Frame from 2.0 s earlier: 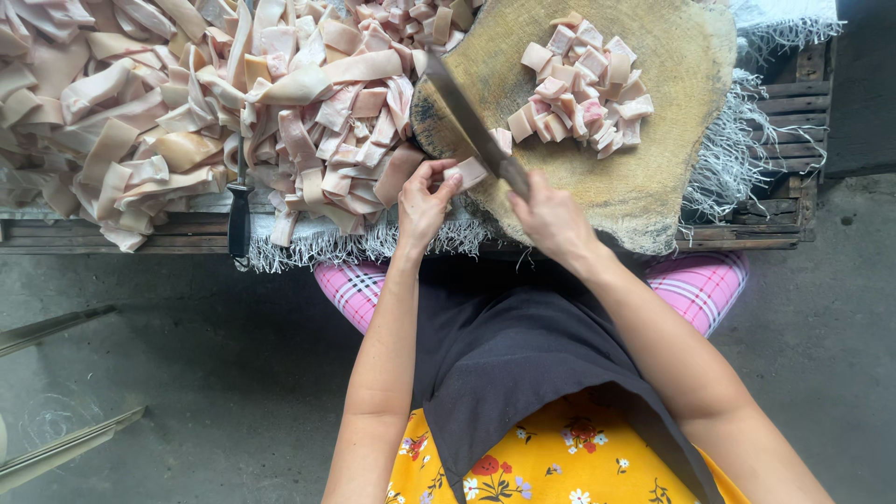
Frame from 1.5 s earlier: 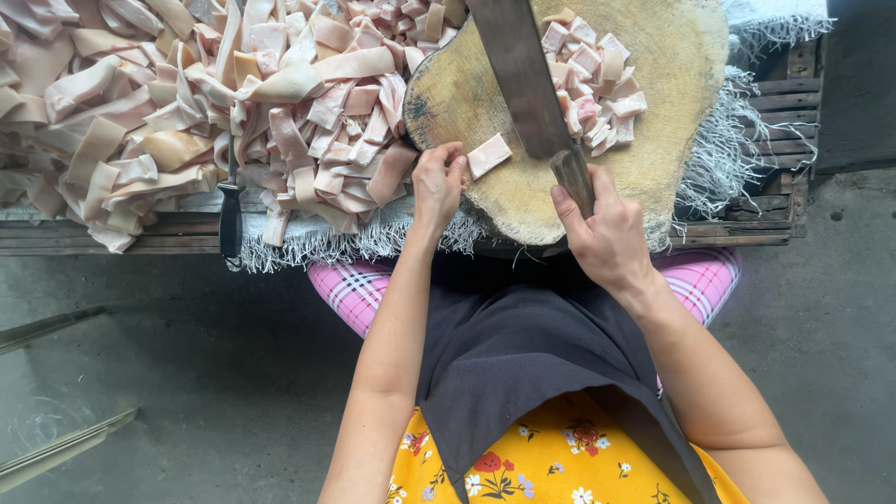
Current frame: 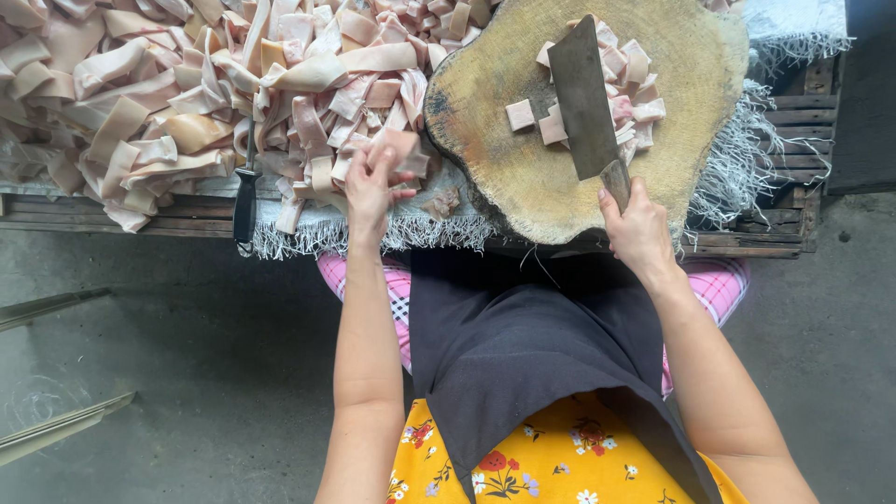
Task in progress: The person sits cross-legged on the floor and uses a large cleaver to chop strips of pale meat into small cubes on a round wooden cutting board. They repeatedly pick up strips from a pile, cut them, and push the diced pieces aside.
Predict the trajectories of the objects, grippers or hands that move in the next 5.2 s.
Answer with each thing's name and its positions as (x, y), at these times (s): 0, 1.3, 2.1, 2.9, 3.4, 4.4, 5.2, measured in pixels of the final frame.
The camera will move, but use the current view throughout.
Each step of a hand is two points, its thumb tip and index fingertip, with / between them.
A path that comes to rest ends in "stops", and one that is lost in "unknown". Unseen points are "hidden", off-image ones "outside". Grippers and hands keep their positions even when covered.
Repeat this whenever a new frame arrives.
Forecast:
large steel cleaver: (585, 109) (523, 111) (539, 110) (582, 70) (553, 77) (609, 143) (534, 162)
pale meat strip: (393, 147) (468, 158) (494, 151) (505, 148) hidden hidden hidden
left hand: (388, 154)/(389, 151) (442, 165)/(437, 153) (478, 151)/(470, 142) (490, 151)/(485, 142) (492, 148)/(494, 144) (547, 75)/(553, 46) (500, 151)/(496, 143)
right hand: (601, 195)/(619, 201) (560, 189)/(581, 184) (570, 189)/(587, 181) (582, 177)/(601, 164) (575, 176)/(594, 169) (604, 233)/(623, 232) (567, 244)/(588, 235)

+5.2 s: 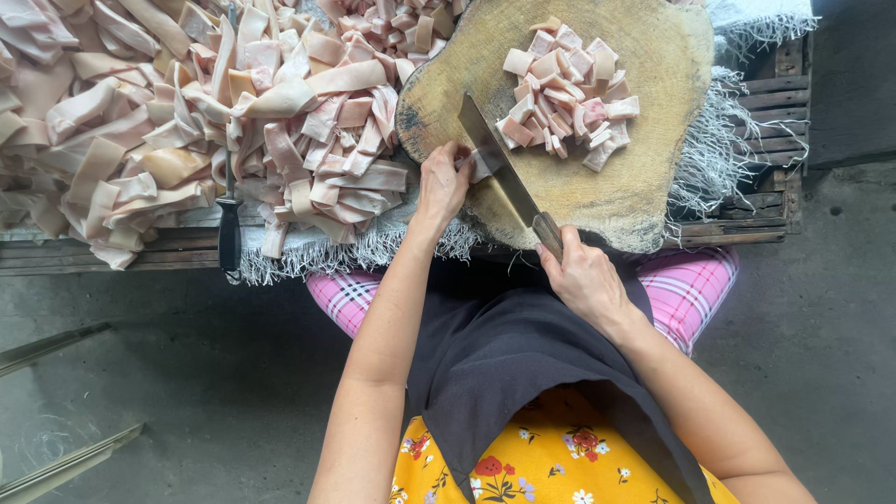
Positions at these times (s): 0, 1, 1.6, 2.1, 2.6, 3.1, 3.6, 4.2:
large steel cleaver: (501, 168) (472, 77) (455, 113) (456, 88) (476, 152) (535, 117) (536, 116) (473, 84)
short pale meat piece: (483, 165) (478, 160) (477, 162) (461, 173) hidden hidden hidden hidden
pale meat strip: hidden hidden hidden hidden (363, 154) (365, 158) (451, 135) (460, 156)
left hand: (470, 159)/(465, 152) (466, 160)/(467, 154) (433, 159)/(430, 141) (455, 171)/(451, 165) (367, 166)/(344, 148) (361, 162)/(357, 164) (418, 165)/(421, 164) (425, 174)/(418, 170)
right hand: (541, 246)/(561, 235) (512, 155)/(535, 131) (504, 212)/(524, 198) (495, 168)/(509, 162) (527, 220)/(547, 214) (562, 195)/(585, 191) (563, 197)/(586, 194) (516, 189)/(537, 173)

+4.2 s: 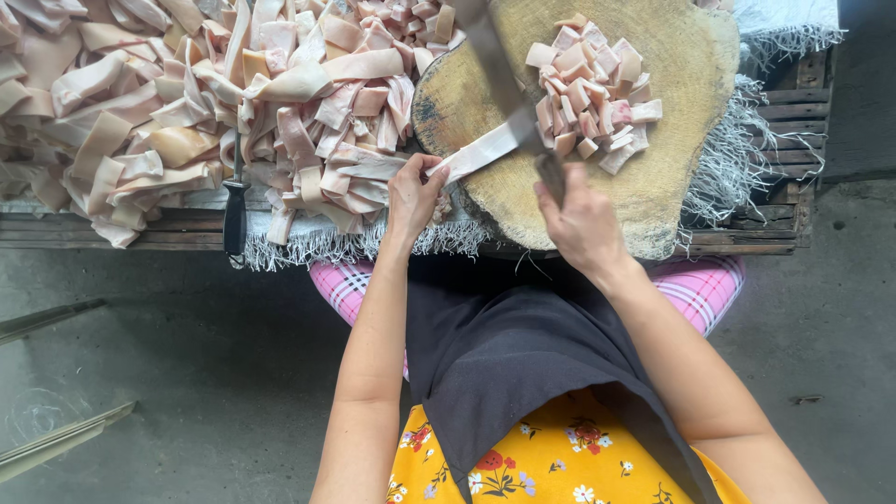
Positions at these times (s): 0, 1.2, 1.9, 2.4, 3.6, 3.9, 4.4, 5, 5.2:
large steel cleaver: (501, 78) (486, 117) (497, 113) (487, 118) (499, 100) (472, 152) (554, 117) (553, 112) (569, 69)
pale meat strip: (480, 151) (441, 168) (469, 154) (483, 150) hidden hidden hidden hidden hidden
pale meat strip: (375, 165) (375, 165) (375, 165) (375, 165) (375, 165) (372, 165) (375, 165) (486, 156) (484, 156)
left hand: (444, 168)/(437, 163) (418, 179)/(412, 171) (448, 161)/(441, 156) (463, 154)/(459, 150) (335, 169)/(330, 150) (339, 166)/(317, 158) (354, 149)/(337, 144) (448, 157)/(441, 150) (444, 165)/(436, 157)
right hand: (538, 188)/(560, 173) (528, 198)/(549, 190) (537, 194)/(560, 188) (528, 196)/(551, 186) (537, 207)/(554, 195) (526, 221)/(546, 215) (578, 199)/(603, 196) (578, 198)/(596, 194) (584, 178)/(601, 165)

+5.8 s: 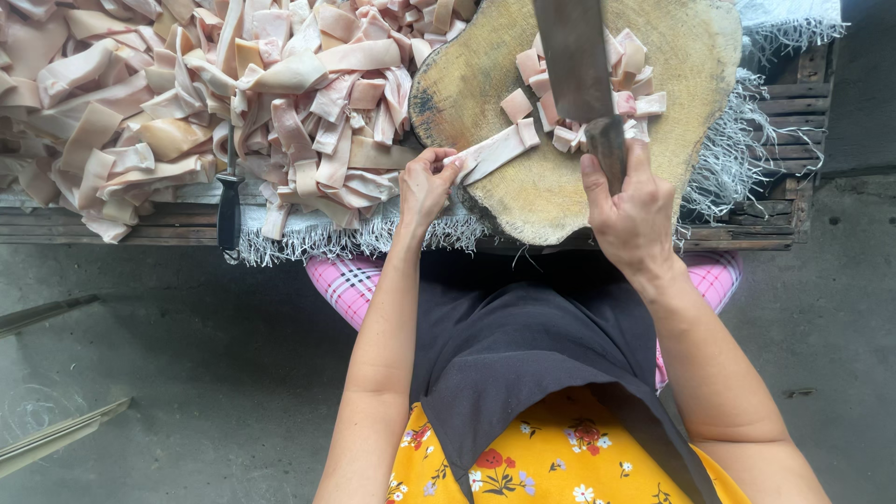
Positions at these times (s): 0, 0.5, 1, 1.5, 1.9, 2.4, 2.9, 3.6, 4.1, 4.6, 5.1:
large steel cleaver: (577, 59) (545, 73) (514, 98) (530, 76) (531, 87) (509, 121) (507, 78) (556, 62) (559, 65) (545, 115) (555, 107)
left hand: (457, 163)/(451, 155) (462, 158)/(455, 155) (472, 158)/(464, 155) (465, 154)/(463, 148) (463, 154)/(460, 147) (469, 149)/(466, 143) (437, 144)/(436, 132) (475, 164)/(468, 125) (480, 139)/(479, 120) (374, 171)/(379, 144) (364, 177)/(362, 139)
right hand: (585, 166)/(603, 163) (576, 177)/(594, 169) (551, 189)/(571, 179) (551, 177)/(573, 169) (563, 185)/(583, 175) (548, 209)/(568, 210) (536, 192)/(555, 174) (566, 148)/(570, 151) (565, 157)/(568, 163) (577, 200)/(595, 192) (585, 189)/(606, 179)

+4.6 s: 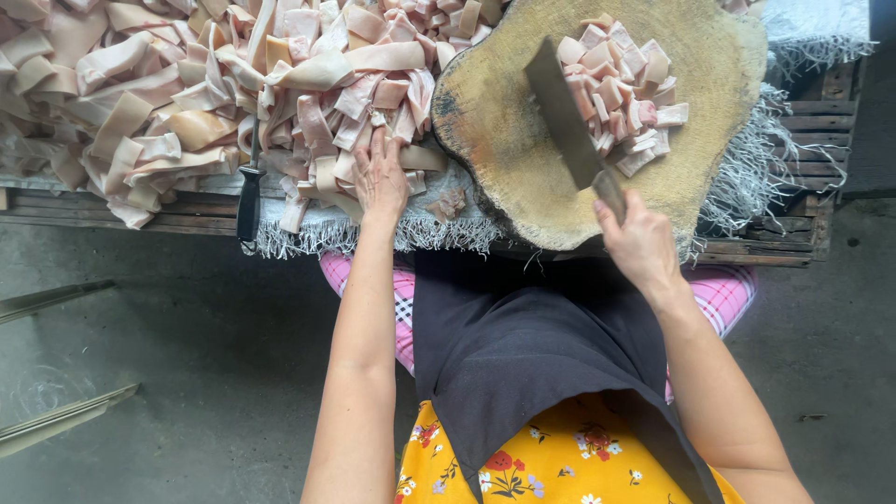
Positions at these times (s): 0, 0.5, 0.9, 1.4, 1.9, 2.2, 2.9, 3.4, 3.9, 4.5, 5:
large steel cleaver: (567, 120) (578, 113) (580, 115) (575, 116) (575, 72) (545, 91) (571, 64) (540, 79) (522, 112) (532, 121) (583, 73)
pale meat strip: (420, 158) (420, 158) (413, 148) (513, 155) (497, 160) (486, 164) (486, 160) (488, 161) (495, 162) (502, 159) (512, 165)
left hand: (393, 169)/(399, 143) (382, 175)/(382, 137) (373, 164)/(386, 134) (469, 158)/(461, 159) (455, 170)/(451, 166) (455, 170)/(450, 165) (463, 161)/(460, 157) (472, 161)/(466, 157) (481, 158)/(476, 151) (488, 153)/(482, 150) (497, 164)/(490, 155)
right hand: (595, 206)/(613, 200) (604, 196)/(625, 187) (602, 199)/(624, 188) (598, 201)/(621, 190) (579, 182)/(603, 171) (575, 180)/(594, 178) (586, 175)/(606, 163) (576, 182)/(593, 172) (559, 197)/(577, 189) (566, 204)/(583, 200) (594, 184)/(618, 170)

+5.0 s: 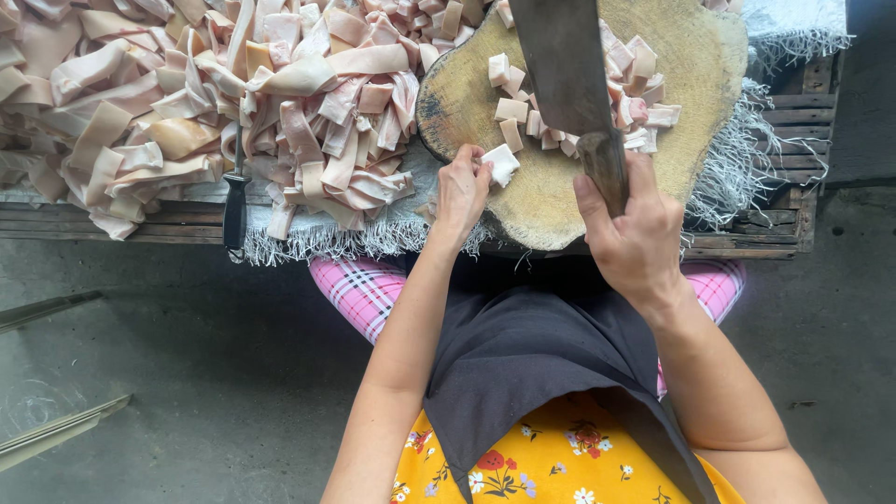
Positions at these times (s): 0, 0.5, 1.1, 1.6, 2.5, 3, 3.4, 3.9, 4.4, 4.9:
large steel cleaver: (567, 70) (491, 115) (497, 141) (479, 70) (730, 40) outside outside (756, 24) (747, 24) (743, 19)
heap of diced meat cubes: (627, 92) (627, 92) (627, 92) (627, 92) outside outside outside hidden hidden hidden
left hand: (487, 163)/(481, 154) (493, 164)/(481, 145) (492, 168)/(479, 148) (496, 174)/(484, 155) (648, 58)/outside outside outside outside (547, 89)/(583, 60) outside
right hand: (581, 181)/(605, 167) (530, 191)/(549, 187) (537, 219)/(559, 210) (517, 157)/(537, 149) (669, 141)/(684, 145) outside outside (708, 125)/(727, 126) (702, 126)/(721, 130) (699, 127)/(722, 124)

